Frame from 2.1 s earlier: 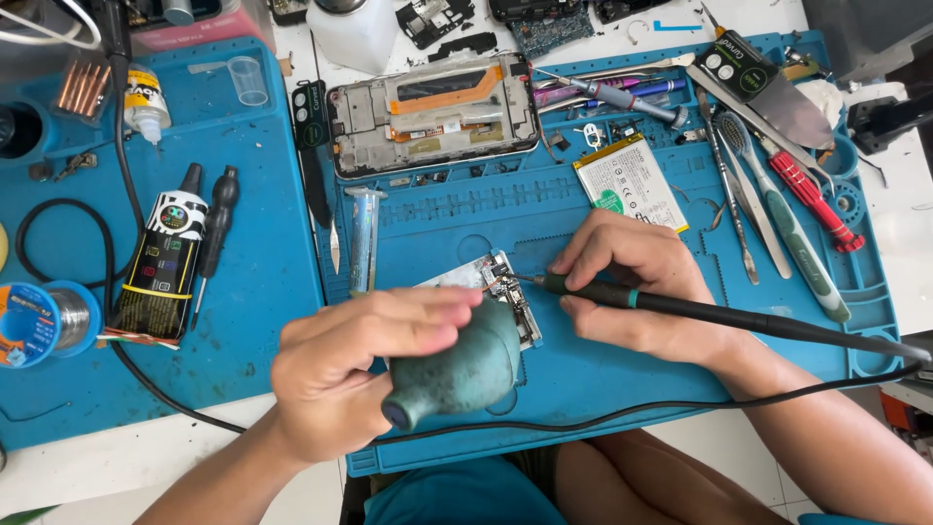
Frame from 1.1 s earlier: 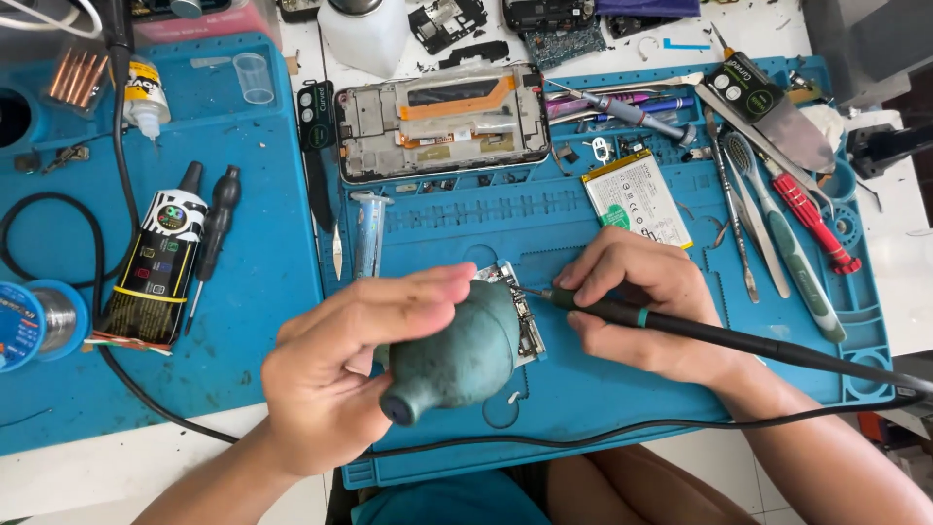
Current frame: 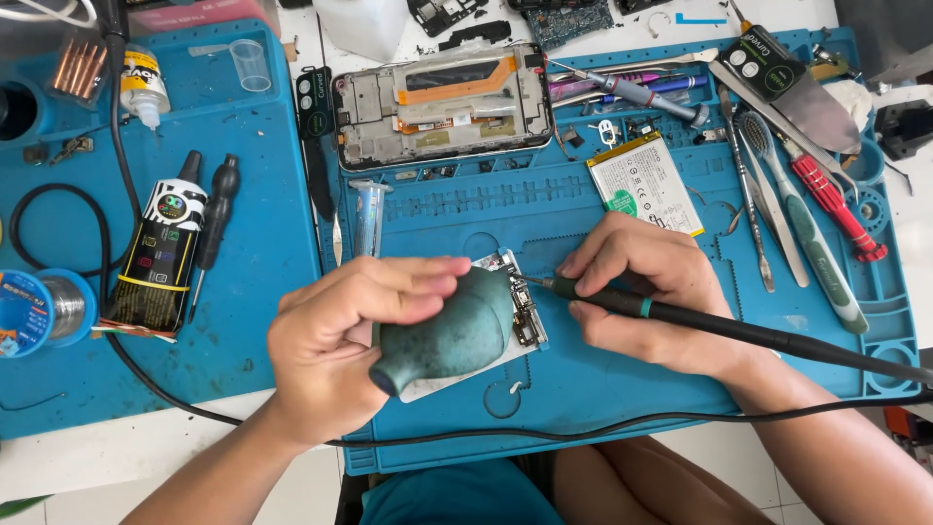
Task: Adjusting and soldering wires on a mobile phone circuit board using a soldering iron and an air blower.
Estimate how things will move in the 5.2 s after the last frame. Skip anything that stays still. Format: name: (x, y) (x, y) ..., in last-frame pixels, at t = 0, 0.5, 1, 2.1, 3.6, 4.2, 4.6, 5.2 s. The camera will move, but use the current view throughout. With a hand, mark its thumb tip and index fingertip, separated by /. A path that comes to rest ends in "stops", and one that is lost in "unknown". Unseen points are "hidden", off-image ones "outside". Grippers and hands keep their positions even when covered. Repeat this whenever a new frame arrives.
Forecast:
green rubber air blower: (449, 328) (449, 334) (397, 257) (411, 197) stops
left hand: (449, 352)/(434, 308) (440, 359)/(433, 316) (437, 286)/(390, 193) (460, 332)/(466, 309) (473, 300)/(470, 292) (475, 301)/(472, 297) (478, 301)/(477, 295) (482, 294)/(483, 309)

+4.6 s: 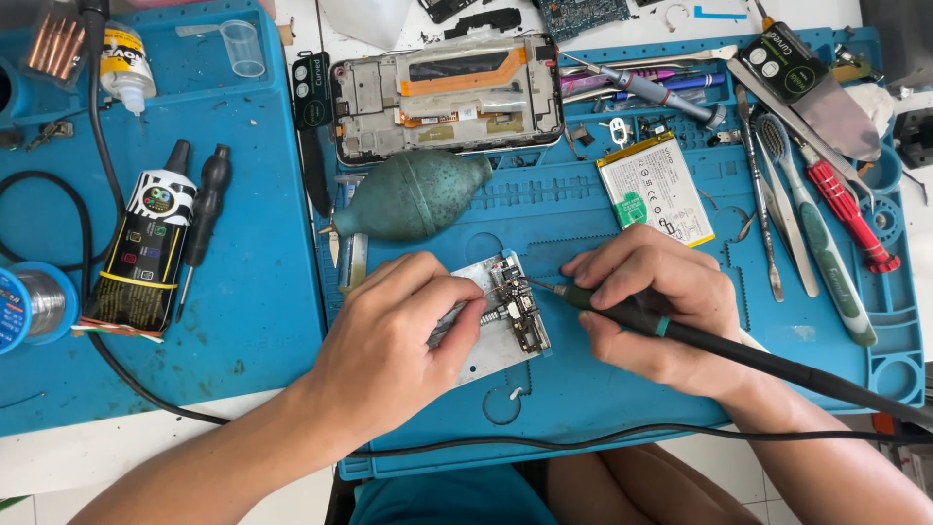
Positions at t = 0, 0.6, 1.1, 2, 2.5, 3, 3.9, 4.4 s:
black soldering iron: (717, 346) (718, 344) (715, 347) (718, 351) (715, 350) (707, 365) (696, 381) (694, 381)
right hand: (577, 318)/(600, 305) (580, 318)/(606, 308) (577, 320)/(603, 310) (576, 319)/(600, 308) (575, 319)/(599, 308) (568, 318)/(593, 316) (567, 325)/(591, 326) (568, 326)/(595, 325)

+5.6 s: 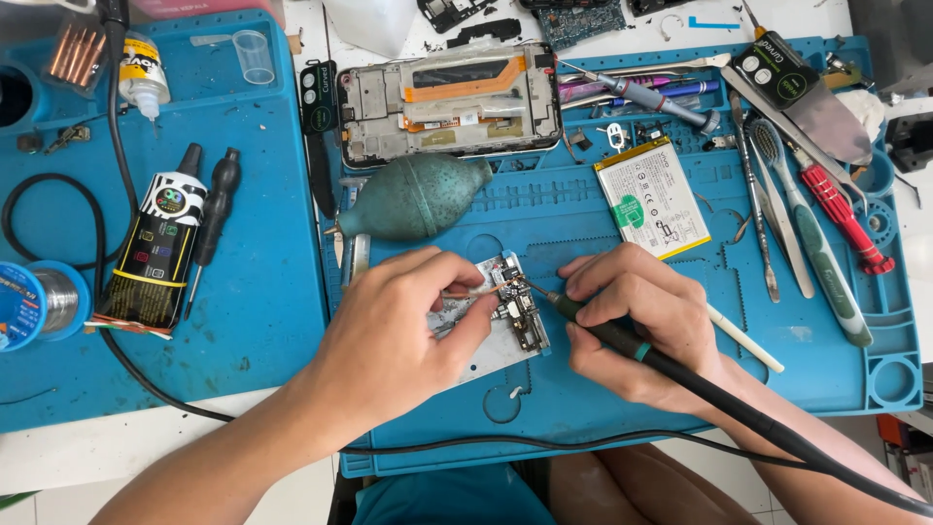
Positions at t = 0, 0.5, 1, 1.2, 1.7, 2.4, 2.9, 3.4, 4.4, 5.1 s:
green rubber air blower: (415, 197) (415, 197) (443, 317) (457, 339) (456, 329) (455, 302) (458, 340) (420, 327) (426, 212) (417, 207)
left hand: (495, 302)/(482, 296) (453, 239)/(446, 165) (495, 386)/(461, 248) (438, 400)/(478, 299) (476, 353)/(470, 299) (494, 360)/(470, 257) (481, 367)/(466, 319) (461, 357)/(433, 294) (425, 245)/(485, 193) (496, 290)/(475, 301)

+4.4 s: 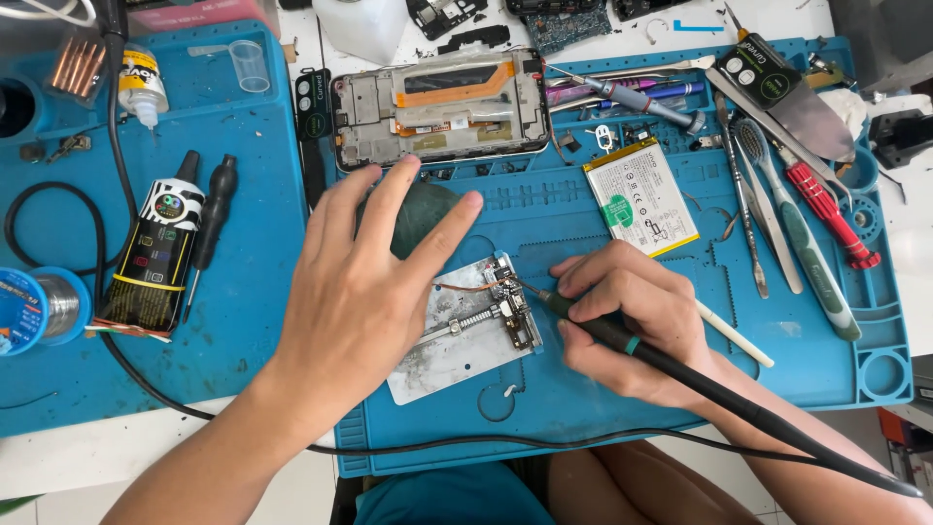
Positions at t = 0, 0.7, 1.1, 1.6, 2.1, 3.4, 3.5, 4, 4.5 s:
black soldering iron: (688, 378) (688, 376) (680, 374) (654, 357) (655, 358) (650, 364) (607, 374) (612, 367) (557, 416)
metal holder with phone circuit board: (462, 330) (462, 330) (462, 330) (462, 330) (462, 330) (462, 330) (462, 330) (493, 345) (518, 341)
thin copper wire: (466, 287) (489, 292) (474, 279) (456, 272) (457, 270) (457, 295) (463, 302) (466, 296) hidden
left hand: (416, 248)/(472, 196) (485, 291)/(464, 302) (469, 282)/(450, 296) (449, 273)/(426, 304) (438, 265)/(418, 303) (449, 317)/(441, 290) (450, 317)/(437, 316) (427, 306)/(439, 273) (411, 304)/(436, 285)
right hand: (558, 323)/(582, 321) (565, 327)/(586, 320) (562, 327)/(582, 320) (556, 324)/(575, 319) (558, 325)/(579, 318) (570, 329)/(575, 298) (522, 353)/(551, 320) (541, 328)/(566, 308) (509, 378)/(538, 379)

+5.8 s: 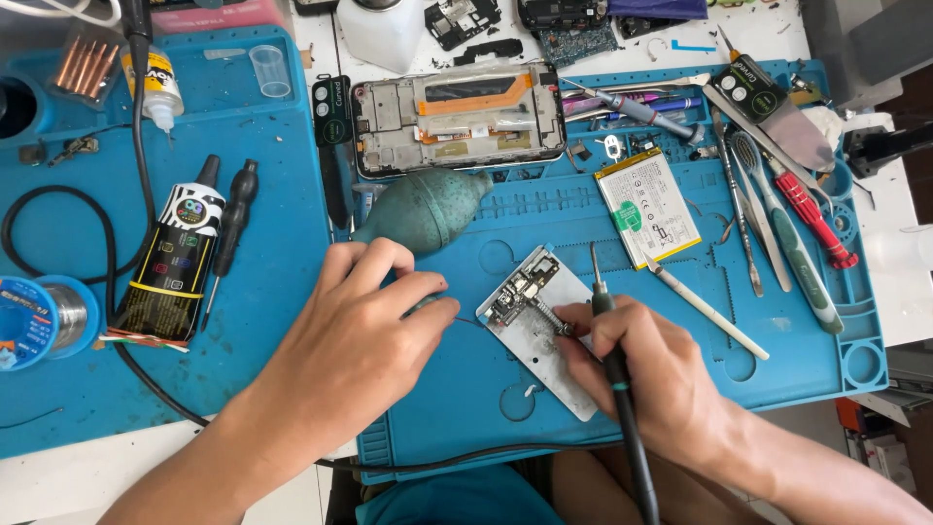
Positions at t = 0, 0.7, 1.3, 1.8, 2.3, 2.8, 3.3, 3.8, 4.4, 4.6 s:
black soldering iron: (621, 391) (630, 330) (602, 353) (619, 332) (600, 317) (590, 317) (572, 330) (566, 331) (588, 345) (584, 346)
metal holder with phone circuit board: (551, 330) (553, 256) (552, 254) (549, 255) (540, 268) (541, 260) stops
thin copper wire: (466, 321) (494, 311) (502, 306) (475, 295) (458, 277) (464, 281) (476, 278) (480, 297) (492, 305) (493, 308)
left hand: (442, 316)/(443, 308) (483, 332)/(475, 321) (487, 326)/(481, 315) (467, 300)/(456, 301) (443, 290)/(441, 296) (456, 292)/(453, 287) (461, 293)/(459, 295) (466, 306)/(467, 306) (474, 308)/(470, 305) (476, 311)/(471, 312)
right hand: (564, 353)/(608, 349) (562, 284)/(622, 284) (531, 308)/(589, 312) (554, 304)/(604, 302) (570, 276)/(584, 286) (569, 289)/(570, 290) (528, 294)/(552, 307) (509, 307)/(536, 308) (521, 316)/(569, 326) (521, 307)/(570, 339)

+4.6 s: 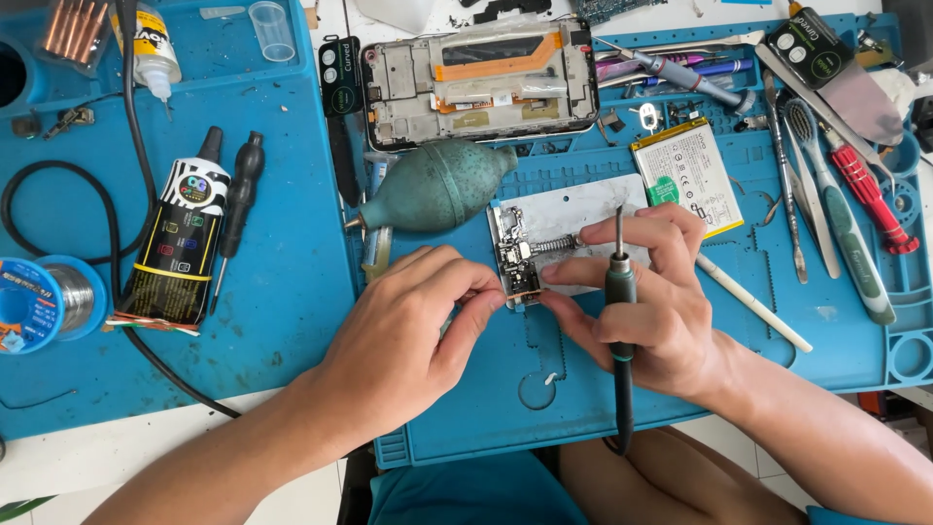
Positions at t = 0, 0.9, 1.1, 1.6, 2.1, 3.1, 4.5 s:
black soldering iron: (621, 338) (631, 342) (677, 346) (709, 355) (709, 358) (694, 390) (670, 406)
left hand: (503, 298)/(497, 298) (503, 312)/(505, 305) (511, 313)/(500, 308) (513, 311)/(504, 324) (511, 307)/(501, 317) (510, 308)/(499, 321) (504, 311)/(500, 329)
right hand: (551, 294)/(607, 331) (555, 311)/(607, 319) (617, 320)/(637, 314) (624, 337)/(640, 333) (601, 340)/(627, 327) (596, 366)/(607, 349) (584, 373)/(594, 366)

